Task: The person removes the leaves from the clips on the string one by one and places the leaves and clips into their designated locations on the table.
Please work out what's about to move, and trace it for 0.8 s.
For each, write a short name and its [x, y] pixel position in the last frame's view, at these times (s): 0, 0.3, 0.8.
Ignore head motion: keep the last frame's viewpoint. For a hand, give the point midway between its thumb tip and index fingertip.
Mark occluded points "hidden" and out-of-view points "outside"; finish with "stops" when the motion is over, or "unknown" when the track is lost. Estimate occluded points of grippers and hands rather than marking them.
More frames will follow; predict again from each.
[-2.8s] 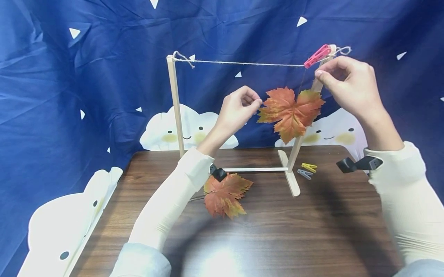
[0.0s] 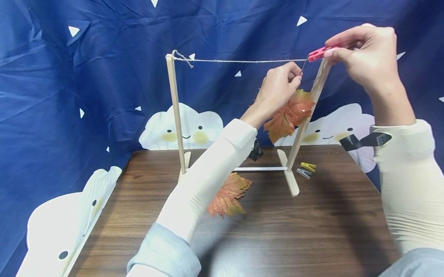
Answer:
pink clothespin: [321, 53] [327, 46] [330, 46]
left hand: [306, 77] [303, 78] [294, 82]
right hand: [331, 46] [337, 40] [334, 46]

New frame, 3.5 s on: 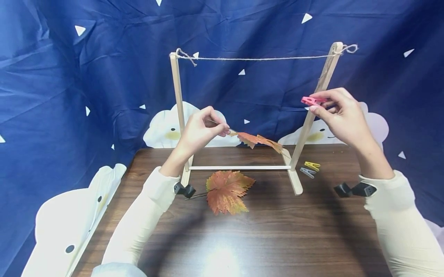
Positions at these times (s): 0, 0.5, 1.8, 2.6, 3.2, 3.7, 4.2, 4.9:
orange maple leaf: [257, 141] [251, 154] [238, 169] [233, 188] [230, 196] stops
pink clothespin: [313, 102] [311, 110] [312, 127] [321, 144] [322, 156] [321, 159] [324, 162] [330, 171]
left hand: [228, 126] [220, 141] [209, 162] [207, 186] [206, 195] [204, 199] stops
right hand: [317, 102] [314, 110] [316, 128] [326, 144] [325, 157] [326, 160] [328, 163] [335, 170]

